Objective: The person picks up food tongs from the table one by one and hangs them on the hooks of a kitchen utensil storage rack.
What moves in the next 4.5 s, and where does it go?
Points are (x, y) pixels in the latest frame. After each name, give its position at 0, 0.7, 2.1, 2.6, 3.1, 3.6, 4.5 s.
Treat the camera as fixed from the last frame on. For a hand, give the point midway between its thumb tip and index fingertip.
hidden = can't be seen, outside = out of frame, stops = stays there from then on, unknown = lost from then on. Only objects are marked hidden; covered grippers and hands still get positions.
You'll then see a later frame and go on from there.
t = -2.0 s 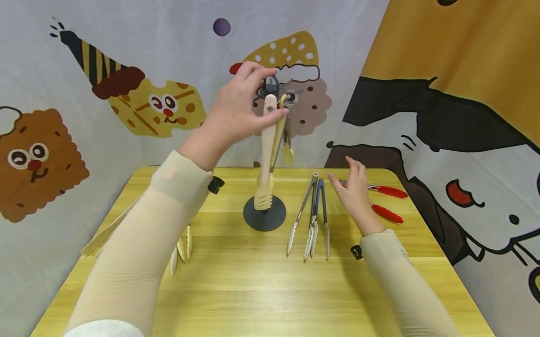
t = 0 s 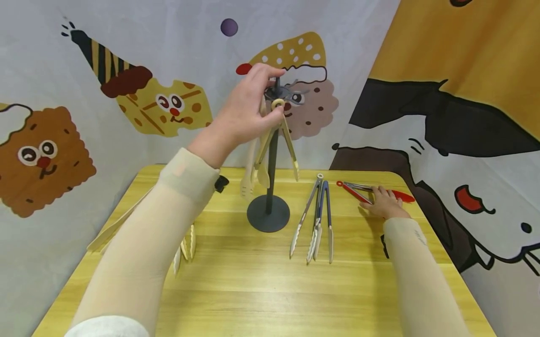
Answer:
red silicone and steel tongs: (368, 195) (367, 194) (376, 193) (370, 174) (371, 172) (361, 169) (350, 166)
right hand: (369, 195) (362, 194) (369, 188) (374, 175) (375, 172) (361, 166) (339, 158)

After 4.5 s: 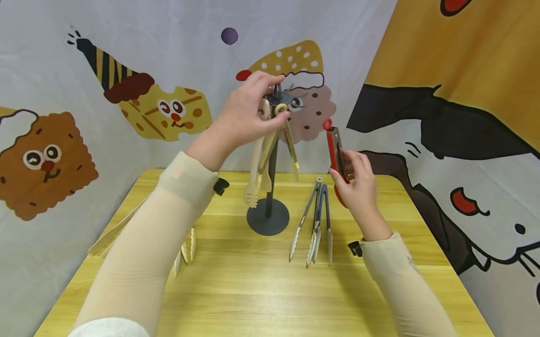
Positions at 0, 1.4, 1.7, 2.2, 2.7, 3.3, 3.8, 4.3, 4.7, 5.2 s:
red silicone and steel tongs: (338, 162) (317, 147) (316, 147) (313, 144) (308, 142) (304, 141) (302, 144) (297, 149) (291, 152) (291, 152)
right hand: (337, 161) (317, 150) (316, 149) (313, 146) (308, 144) (305, 142) (302, 144) (298, 146) (294, 148) (314, 146)

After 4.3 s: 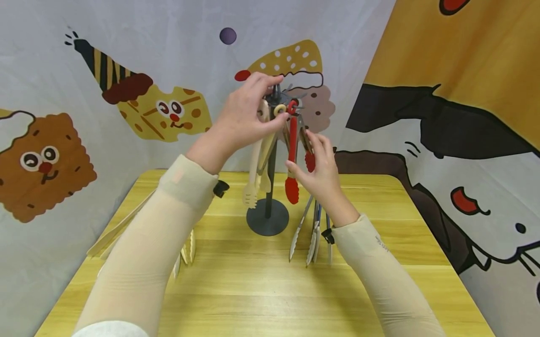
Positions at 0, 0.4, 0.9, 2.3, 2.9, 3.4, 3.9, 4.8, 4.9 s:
red silicone and steel tongs: (296, 150) (290, 152) (290, 152) (278, 155) (267, 151) stops
gold tongs with cream tips: (277, 146) (277, 146) (277, 146) (265, 146) stops
left hand: (287, 95) (287, 96) (286, 96) (278, 92) (277, 88) (285, 92) stops
right hand: (297, 147) (293, 149) (313, 147) (333, 185) (333, 189) (331, 195) (327, 205) (325, 212) (325, 213)

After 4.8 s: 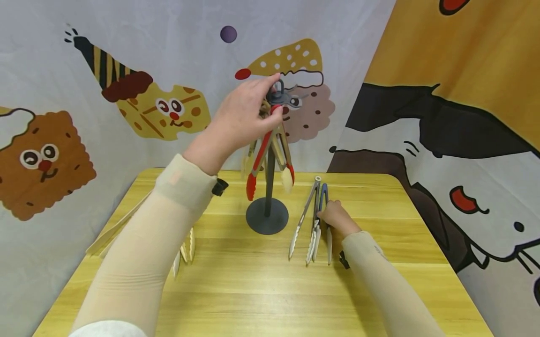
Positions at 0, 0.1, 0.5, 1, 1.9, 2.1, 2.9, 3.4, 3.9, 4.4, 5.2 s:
blue tongs with pale tips: (323, 221) (324, 221) (325, 220) (332, 218) (342, 192) (340, 187) (336, 172) (332, 165) (327, 159) (325, 155) (320, 148)
right hand: (325, 211) (325, 212) (326, 214) (332, 203) (343, 178) (342, 175) (337, 164) (334, 158) (328, 154) (325, 151) (320, 147)

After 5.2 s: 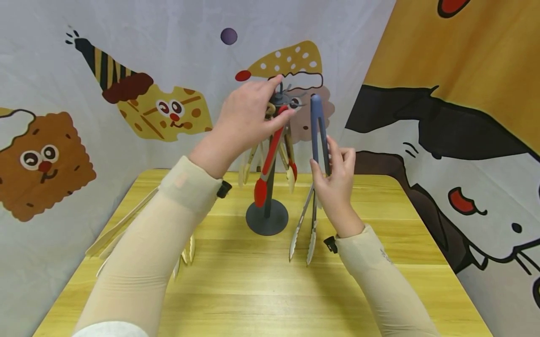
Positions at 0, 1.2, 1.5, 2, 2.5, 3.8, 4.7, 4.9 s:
blue tongs with pale tips: (320, 149) (318, 144) (317, 142) (311, 141) (306, 142) (297, 147) (295, 151) (294, 151)
right hand: (320, 148) (321, 143) (322, 142) (315, 143) (309, 145) (304, 151) (323, 159) (327, 162)

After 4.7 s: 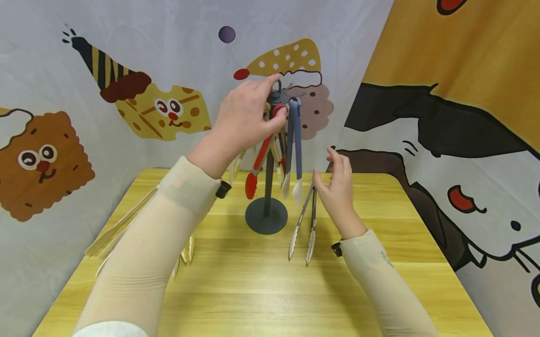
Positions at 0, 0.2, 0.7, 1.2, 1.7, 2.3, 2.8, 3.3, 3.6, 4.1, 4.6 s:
red silicone and steel tongs: (264, 149) (262, 147) (255, 148) (246, 151) (244, 155) stops
blue tongs with pale tips: (294, 150) (292, 150) (288, 155) (279, 161) (275, 162) stops
stainless steel tongs: (307, 218) (307, 218) (307, 218) (307, 218) (307, 218) (307, 218) (307, 218) (307, 218) (308, 218) (314, 212) (316, 207)
left hand: (283, 91) (282, 91) (276, 88) (274, 85) (273, 84) (282, 90) stops
right hand: (322, 158) (326, 161) (327, 168) (326, 174) (320, 188) (311, 203) (307, 208) (305, 213) (308, 212) (315, 204) (316, 197)

